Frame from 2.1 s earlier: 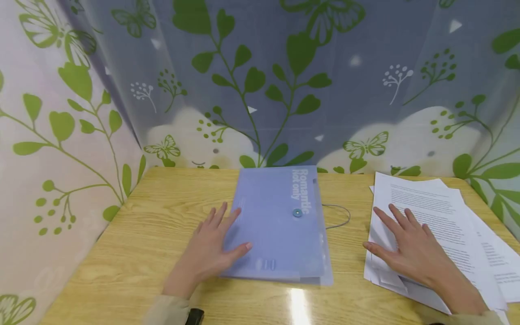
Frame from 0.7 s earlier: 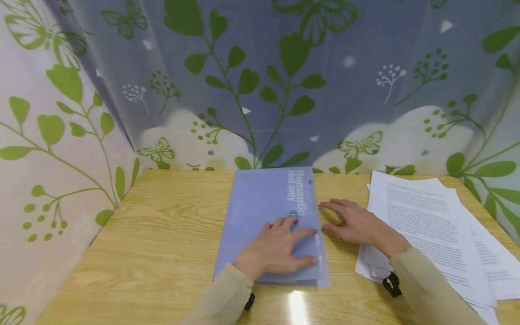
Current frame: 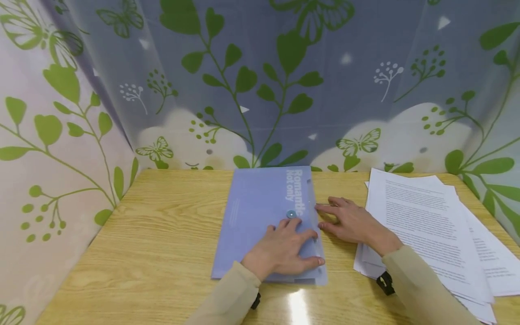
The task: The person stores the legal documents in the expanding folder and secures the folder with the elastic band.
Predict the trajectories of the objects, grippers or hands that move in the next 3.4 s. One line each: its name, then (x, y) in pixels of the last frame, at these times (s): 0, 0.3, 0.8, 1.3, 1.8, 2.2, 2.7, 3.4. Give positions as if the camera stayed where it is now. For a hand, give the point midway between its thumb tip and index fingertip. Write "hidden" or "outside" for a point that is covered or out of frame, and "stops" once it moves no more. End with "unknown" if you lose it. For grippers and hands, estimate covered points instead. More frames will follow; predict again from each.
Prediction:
left hand: (317, 242) (316, 237) (309, 229) (308, 220) (301, 212) (295, 206) (274, 192) (266, 188)

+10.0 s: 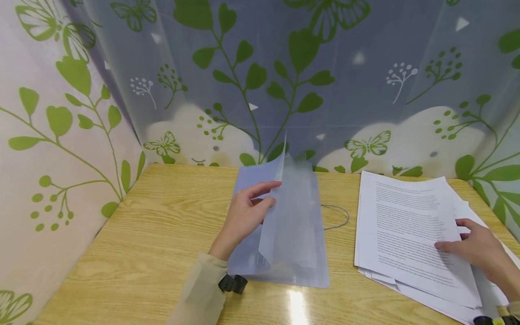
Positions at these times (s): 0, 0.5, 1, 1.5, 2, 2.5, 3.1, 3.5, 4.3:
sheaf of printed documents: (411, 232) (411, 231) (411, 231) (416, 225) (419, 219) (418, 211) (402, 204) (387, 200) (364, 200)
right hand: (438, 231) (448, 224) (441, 222) (450, 220) (454, 217) (456, 214) (443, 206) (427, 205) (405, 200)

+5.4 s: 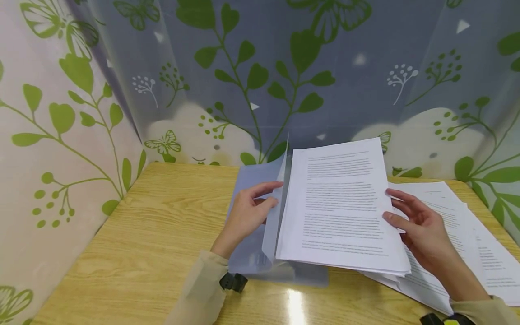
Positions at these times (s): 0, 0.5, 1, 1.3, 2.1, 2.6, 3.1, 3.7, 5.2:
sheaf of printed documents: (340, 204) (335, 206) (330, 207) (326, 206) (318, 205) (313, 204) (310, 203) (305, 203) (298, 205)
right hand: (379, 200) (374, 199) (370, 197) (366, 195) (352, 191) (346, 190) (344, 190) (335, 190) (319, 192)

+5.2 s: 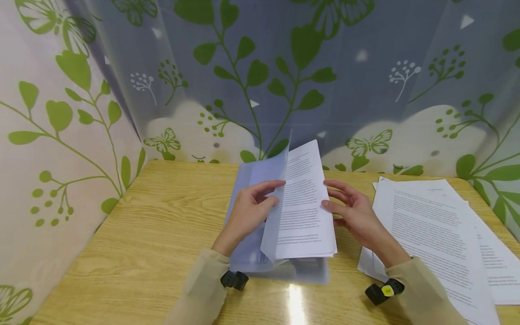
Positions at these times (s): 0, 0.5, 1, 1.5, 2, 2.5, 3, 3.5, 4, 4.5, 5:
right hand: (319, 190) (315, 190) (312, 191) (309, 192) (304, 193) (303, 193) (302, 191) (302, 191) (314, 189) (336, 196) (366, 200)

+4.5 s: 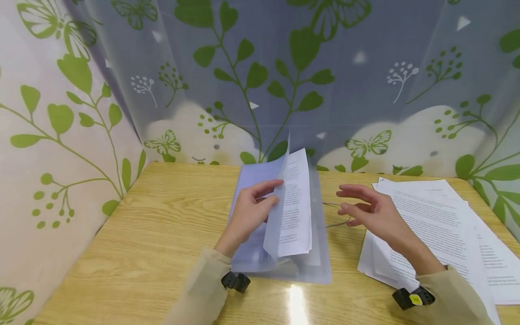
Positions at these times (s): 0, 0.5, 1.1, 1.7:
right hand: (336, 196) (366, 200) (402, 206) (433, 219)

